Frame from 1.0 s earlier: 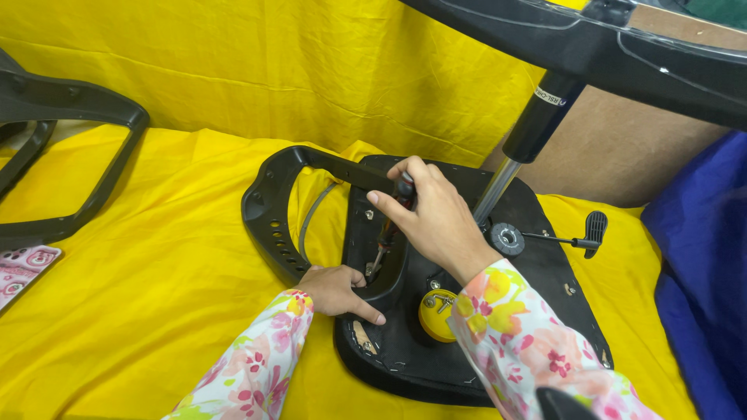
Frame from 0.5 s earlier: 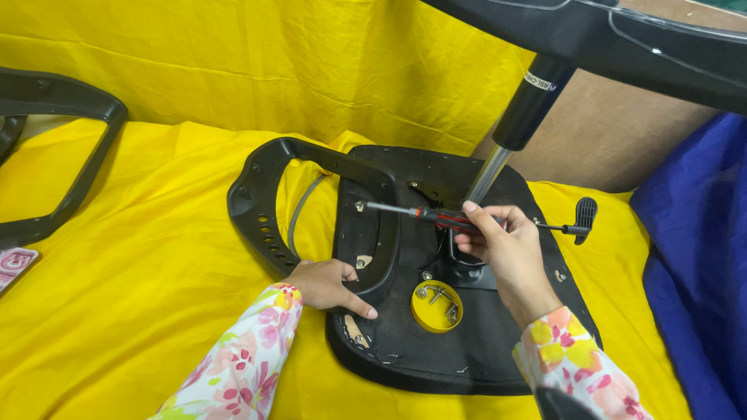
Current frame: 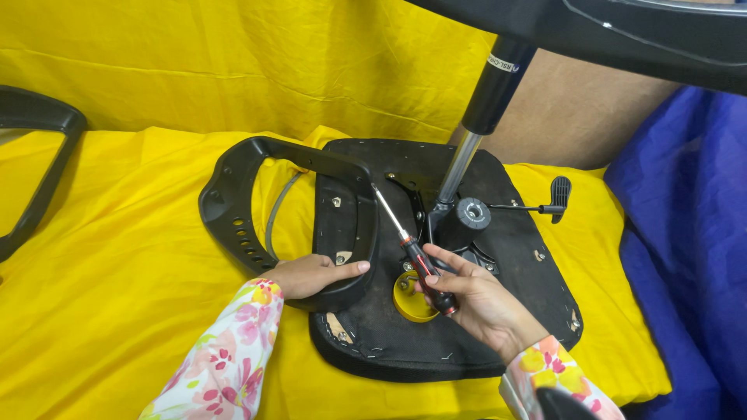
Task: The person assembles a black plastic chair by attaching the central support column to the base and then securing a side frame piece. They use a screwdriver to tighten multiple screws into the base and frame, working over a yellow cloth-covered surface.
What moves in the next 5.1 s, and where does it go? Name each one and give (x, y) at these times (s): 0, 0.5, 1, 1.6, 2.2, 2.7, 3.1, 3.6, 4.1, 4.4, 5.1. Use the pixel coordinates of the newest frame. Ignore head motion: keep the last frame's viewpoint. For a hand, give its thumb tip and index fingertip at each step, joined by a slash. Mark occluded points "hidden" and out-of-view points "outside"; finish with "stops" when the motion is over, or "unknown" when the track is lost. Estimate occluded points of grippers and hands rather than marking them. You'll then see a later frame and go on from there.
screwdriver with red and black handle: (412, 249) (466, 250) (451, 257) (458, 248) (431, 259) (423, 262) (439, 254) (426, 254) (414, 257) (405, 262) (370, 189)
left hand: (364, 269)/(329, 289) (367, 272)/(334, 286) (369, 280)/(346, 283) (374, 275)/(338, 287) (374, 275)/(337, 286) (329, 227)/(320, 237) (308, 231)/(301, 227) (322, 240)/(320, 240) (311, 236)/(296, 223) (294, 242)/(255, 228) (273, 248)/(296, 254)
right hand: (430, 277)/(422, 249) (456, 272)/(468, 291) (445, 297)/(458, 293) (434, 281)/(454, 284) (433, 292)/(440, 284) (432, 290)/(442, 279) (441, 284)/(447, 280) (440, 288)/(449, 281) (440, 285)/(440, 272) (437, 283)/(436, 269) (361, 244)/(374, 232)

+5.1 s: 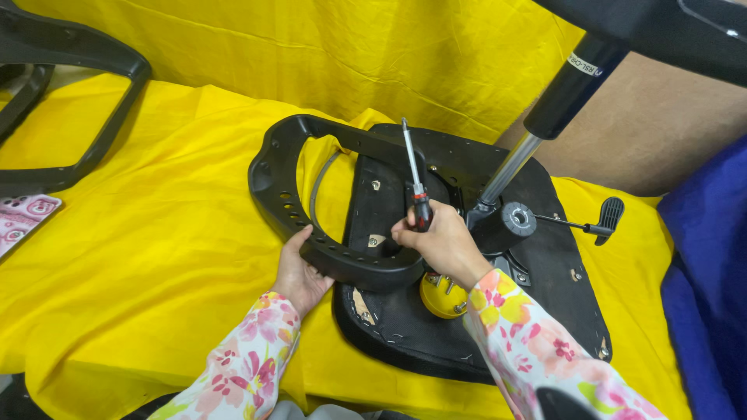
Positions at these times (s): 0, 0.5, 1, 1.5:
screwdriver with red and black handle: (418, 184) (395, 197) (401, 196) (432, 198)
black plastic chair armrest frame: (280, 173) (278, 169) (275, 165) (296, 123)
left hand: (308, 227)/(328, 236) (300, 216)/(316, 227) (315, 216)/(324, 224) (333, 189)/(333, 194)
right hand: (399, 237)/(414, 228) (376, 245)/(390, 236) (385, 246)/(401, 237) (405, 242)/(422, 236)

